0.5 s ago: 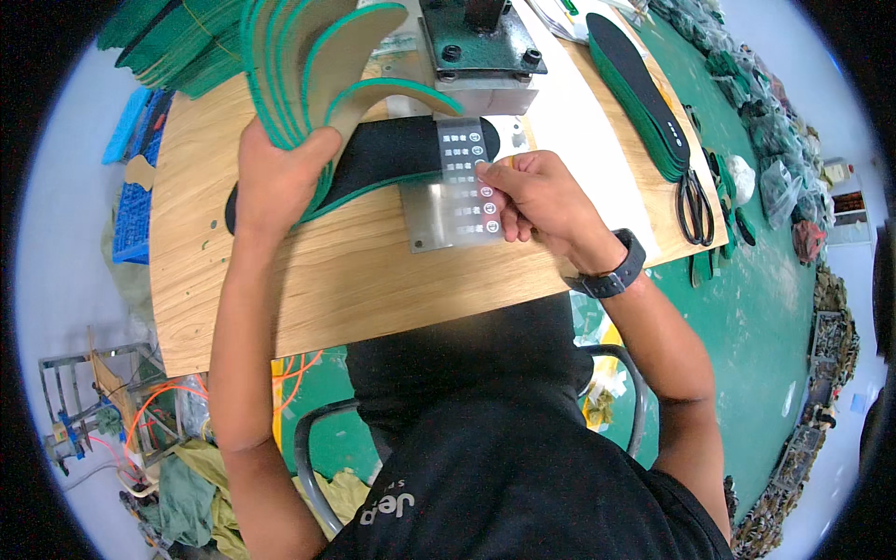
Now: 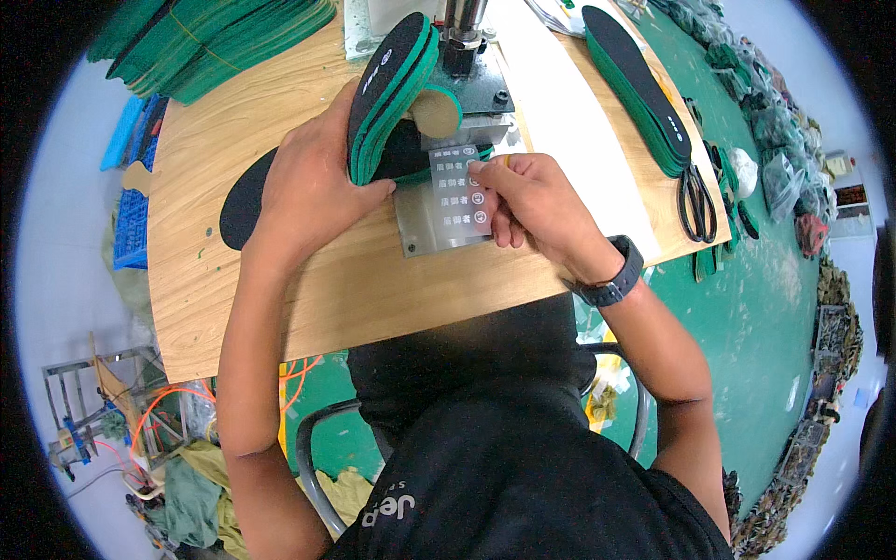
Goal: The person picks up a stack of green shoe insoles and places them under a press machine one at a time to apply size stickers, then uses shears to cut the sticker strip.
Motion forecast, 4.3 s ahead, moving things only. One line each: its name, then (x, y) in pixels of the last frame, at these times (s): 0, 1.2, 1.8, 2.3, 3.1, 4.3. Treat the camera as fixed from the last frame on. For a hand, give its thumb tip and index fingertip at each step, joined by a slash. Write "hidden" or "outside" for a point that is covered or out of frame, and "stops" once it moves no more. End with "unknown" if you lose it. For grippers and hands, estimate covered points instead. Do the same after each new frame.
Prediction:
stack of green and black insoles: (361, 140) (316, 139) (355, 139) (304, 145) (337, 137) (282, 147)
clear size sticker strip: (461, 190) (465, 192) (504, 187) (458, 168) stops
left hand: (375, 181)/(358, 85) (333, 150)/(320, 124) (364, 170)/(348, 87) (318, 140)/(309, 127) (351, 156)/(328, 101) (301, 141)/(287, 121)
right hand: (474, 166)/(483, 202) (476, 171)/(486, 210) (515, 165)/(511, 192) (475, 171)/(488, 204) (477, 168)/(486, 204) (470, 164)/(479, 196)

